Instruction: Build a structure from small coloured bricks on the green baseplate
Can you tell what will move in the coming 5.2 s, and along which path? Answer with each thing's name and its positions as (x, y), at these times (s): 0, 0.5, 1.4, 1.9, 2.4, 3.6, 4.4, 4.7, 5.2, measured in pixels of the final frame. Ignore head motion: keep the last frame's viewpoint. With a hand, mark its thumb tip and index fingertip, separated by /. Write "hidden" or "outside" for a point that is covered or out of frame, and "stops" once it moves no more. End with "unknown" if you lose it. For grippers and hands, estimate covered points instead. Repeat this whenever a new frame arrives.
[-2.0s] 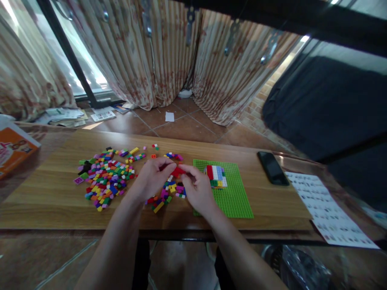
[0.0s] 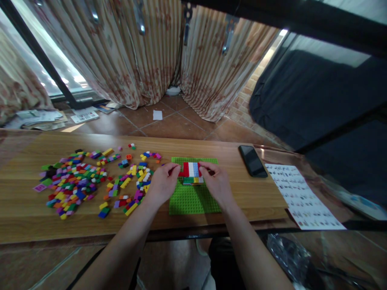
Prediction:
long red brick: (200, 168) (214, 171) (210, 162) (203, 166) (199, 168) stops
small red brick: (181, 174) (174, 167) hidden hidden hidden hidden hidden hidden hidden
left hand: (180, 167)/(183, 172) (174, 161)/(177, 167) (180, 166)/(181, 164) (182, 169)/(183, 166) (182, 169)/(183, 166) (183, 170)/(183, 167) stops
right hand: (201, 168)/(197, 164) (204, 165)/(201, 161) (212, 164)/(211, 163) (205, 168)/(203, 168) (202, 174)/(200, 173) (200, 171)/(197, 163) (199, 173)/(196, 165) (199, 172)/(196, 164) (199, 168)/(195, 165)

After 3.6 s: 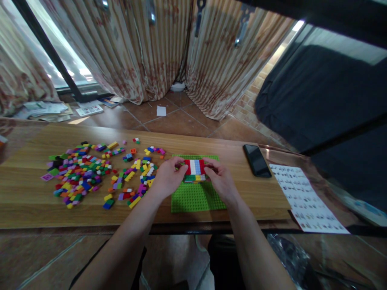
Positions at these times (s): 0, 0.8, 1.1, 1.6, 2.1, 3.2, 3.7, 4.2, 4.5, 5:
left hand: (186, 166)/(187, 163) (186, 166)/(187, 164) (186, 167)/(187, 165) (186, 167)/(186, 165) (186, 167)/(186, 165) (173, 157)/(176, 151) (133, 144)/(134, 142) (129, 145)/(130, 143) stops
right hand: (204, 168)/(201, 160) (203, 170)/(199, 162) (203, 169)/(199, 161) (202, 164)/(199, 161) (201, 163)/(199, 161) (207, 160)/(207, 155) (134, 208)/(130, 205) (134, 204)/(131, 199) (133, 203)/(132, 199) (135, 198)/(132, 197)

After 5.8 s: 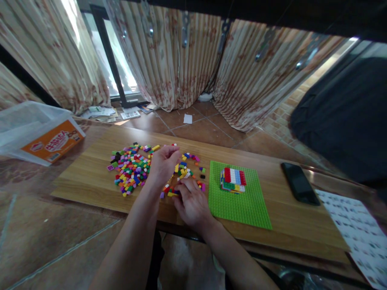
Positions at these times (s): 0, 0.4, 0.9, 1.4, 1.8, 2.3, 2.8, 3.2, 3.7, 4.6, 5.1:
left hand: (183, 153)/(182, 151) (200, 168)/(200, 171) (202, 171)/(205, 170) (203, 172)/(207, 173) (205, 171)/(209, 171) (203, 169)/(206, 169) (205, 169)/(208, 172) (204, 170)/(208, 172) (197, 166)/(200, 166) (197, 166)/(200, 166) unknown
right hand: (175, 196)/(174, 190) (202, 172)/(204, 169) (203, 173)/(201, 168) (207, 170)/(203, 173) (210, 169)/(206, 172) (211, 166)/(204, 169) (208, 167)/(205, 172) (210, 168)/(206, 172) (206, 166)/(202, 170) (207, 168)/(205, 173) (201, 176)/(198, 173)

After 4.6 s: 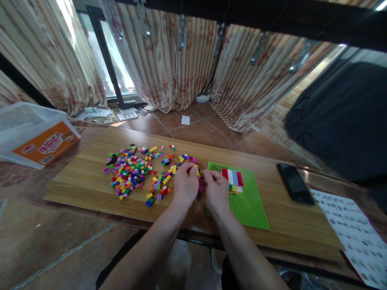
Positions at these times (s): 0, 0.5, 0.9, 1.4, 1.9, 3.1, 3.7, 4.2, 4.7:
long yellow brick: (198, 173) (196, 175) (194, 177) (191, 179) hidden hidden hidden hidden hidden
small pink brick: hidden hidden (202, 189) (201, 182) (204, 177) (267, 174) (245, 184) stops
right hand: (204, 169)/(203, 174) (199, 177)/(195, 174) (203, 193)/(199, 187) (201, 187)/(199, 181) (201, 183)/(199, 174) (264, 175)/(260, 169) (248, 185)/(244, 187) (242, 185)/(238, 187) (242, 184)/(245, 184)

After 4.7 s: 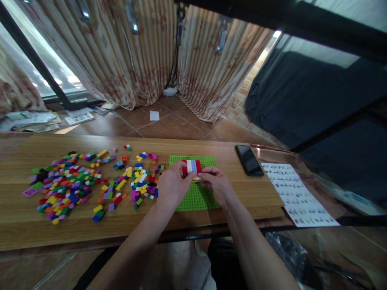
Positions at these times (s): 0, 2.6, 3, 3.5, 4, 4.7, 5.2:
long yellow brick: hidden (186, 177) (207, 168) (203, 166) (157, 202) hidden hidden
left hand: (193, 172)/(186, 168) (180, 160)/(185, 152) (187, 172)/(189, 169) (178, 170)/(182, 168) (136, 165)/(140, 168) (121, 172)/(122, 181) (120, 172)/(120, 181)
right hand: (197, 174)/(203, 173) (183, 181)/(180, 179) (209, 168)/(210, 164) (205, 169)/(206, 166) (161, 201)/(158, 201) (132, 207)/(134, 199) (144, 199)/(140, 197)

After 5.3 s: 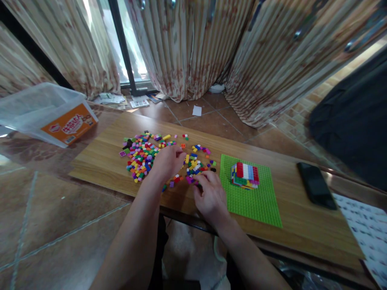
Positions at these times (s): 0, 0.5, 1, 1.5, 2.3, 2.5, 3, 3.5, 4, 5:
magenta brick: (190, 180) (188, 182) (209, 168) (216, 166) (212, 162) (220, 168) (248, 183) (256, 181) (255, 180) hidden
left hand: (184, 155)/(184, 163) (186, 155)/(186, 163) (209, 168)/(207, 172) (216, 168)/(217, 171) (216, 163)/(215, 164) (226, 169)/(222, 169) (253, 180)/(250, 182) (249, 184)/(252, 184) (251, 186)/(254, 184) (246, 191)/(251, 177)
right hand: (196, 185)/(191, 180) (192, 186)/(188, 183) (211, 172)/(208, 171) (216, 168)/(215, 170) (216, 173)/(211, 170) (223, 174)/(219, 165) (253, 186)/(247, 185) (260, 186)/(256, 187) (258, 182)/(258, 185) (265, 178)/(261, 181)

